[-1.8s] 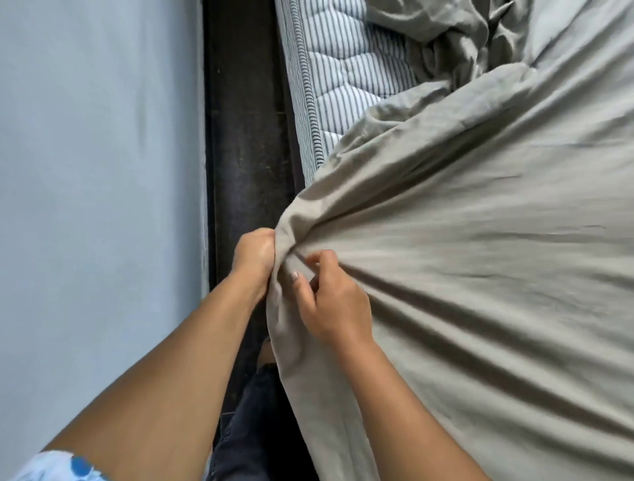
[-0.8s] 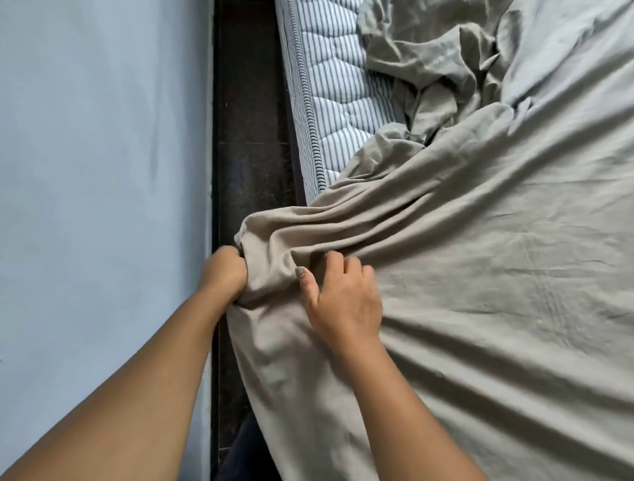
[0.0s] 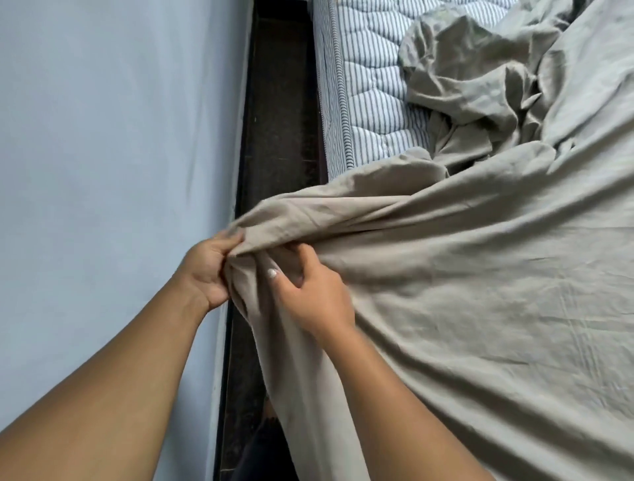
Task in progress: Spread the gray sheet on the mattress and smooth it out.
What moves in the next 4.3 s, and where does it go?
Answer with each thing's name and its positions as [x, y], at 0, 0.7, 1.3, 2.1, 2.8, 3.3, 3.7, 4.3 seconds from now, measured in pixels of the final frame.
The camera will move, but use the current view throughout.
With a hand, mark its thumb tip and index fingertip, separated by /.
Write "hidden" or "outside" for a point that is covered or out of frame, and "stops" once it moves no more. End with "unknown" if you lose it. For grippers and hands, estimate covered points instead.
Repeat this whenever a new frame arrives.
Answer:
gray bed sheet: [475, 278] [464, 170] [490, 116] [498, 39] [417, 5] outside outside outside
left hand: [246, 227]/[258, 220] [237, 150]/[241, 135] [311, 85]/[319, 121] [350, 100]/[339, 91] [307, 27]/[296, 26] [323, 3]/[303, 5] outside outside
right hand: [273, 267]/[292, 256] [313, 152]/[326, 164] [366, 84]/[399, 95] [388, 41]/[394, 46] outside/[358, 15] outside outside outside

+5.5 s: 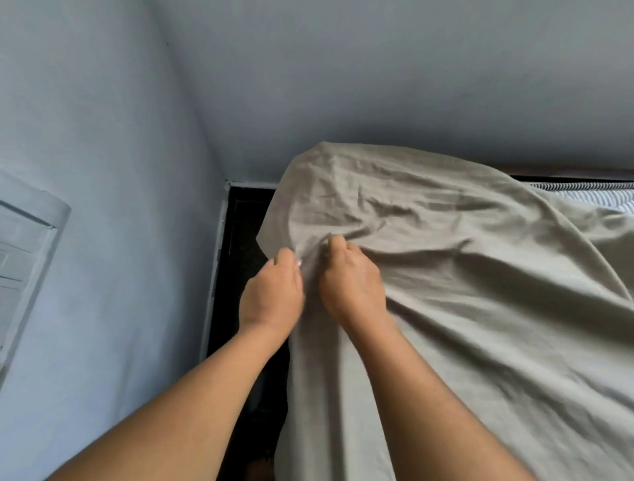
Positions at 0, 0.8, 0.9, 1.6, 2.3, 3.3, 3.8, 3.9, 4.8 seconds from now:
gray bed sheet: [446, 307] [446, 334] [460, 366] outside outside outside outside outside hidden
left hand: [296, 258]/[288, 268] [309, 351]/[291, 300] [314, 390]/[291, 332] outside outside outside outside outside unknown
right hand: [334, 261]/[329, 252] [298, 313]/[308, 275] [298, 354]/[311, 308] outside outside outside outside outside unknown

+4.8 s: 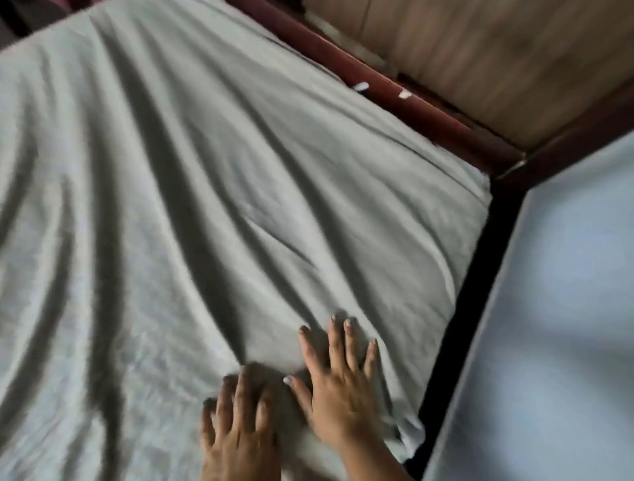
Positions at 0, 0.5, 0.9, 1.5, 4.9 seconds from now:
gray bed sheet: [208, 228] [368, 210] [417, 202] [423, 178] [456, 205]
left hand: [276, 447]/[267, 430] [437, 337]/[424, 313] [494, 242]/[488, 221] [500, 184]/[502, 183] [491, 269]/[469, 258]
right hand: [289, 379]/[306, 337] [441, 299]/[459, 273] [497, 243]/[493, 232] [513, 205]/[508, 208] unknown

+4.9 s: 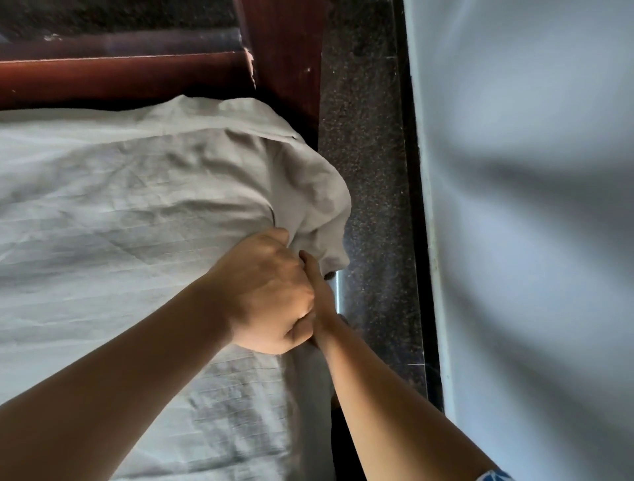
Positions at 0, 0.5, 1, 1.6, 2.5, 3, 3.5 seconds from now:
gray bed sheet: [158, 248] [148, 259] [140, 267] [99, 402] [127, 351] [103, 363] [75, 376]

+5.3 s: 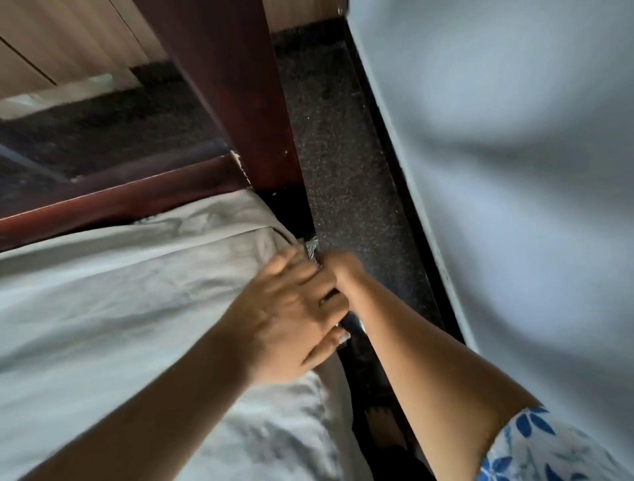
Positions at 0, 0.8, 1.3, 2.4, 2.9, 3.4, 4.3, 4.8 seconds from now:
gray bed sheet: [149, 317] outside outside outside outside outside outside outside
left hand: [330, 328]/[313, 312] outside outside outside unknown
right hand: [314, 254]/[317, 267] outside outside outside outside outside outside outside

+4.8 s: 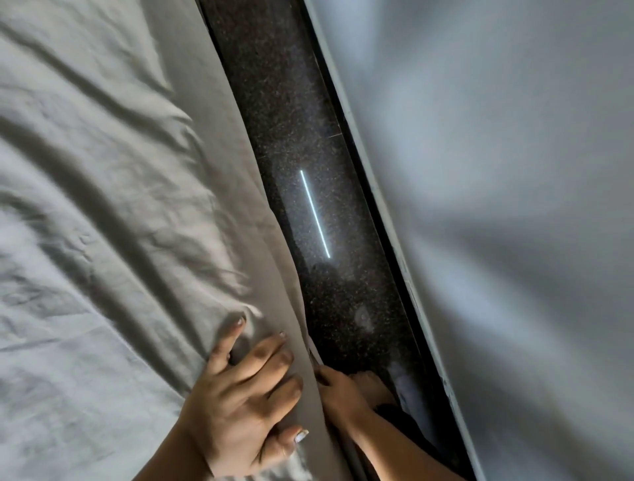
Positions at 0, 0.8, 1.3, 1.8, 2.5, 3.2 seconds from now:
gray bed sheet: [129, 248] [182, 467] outside [179, 444] outside outside
left hand: [307, 414]/[290, 378] outside outside outside outside outside
right hand: [303, 378]/[301, 379] [354, 423]/[346, 440] unknown

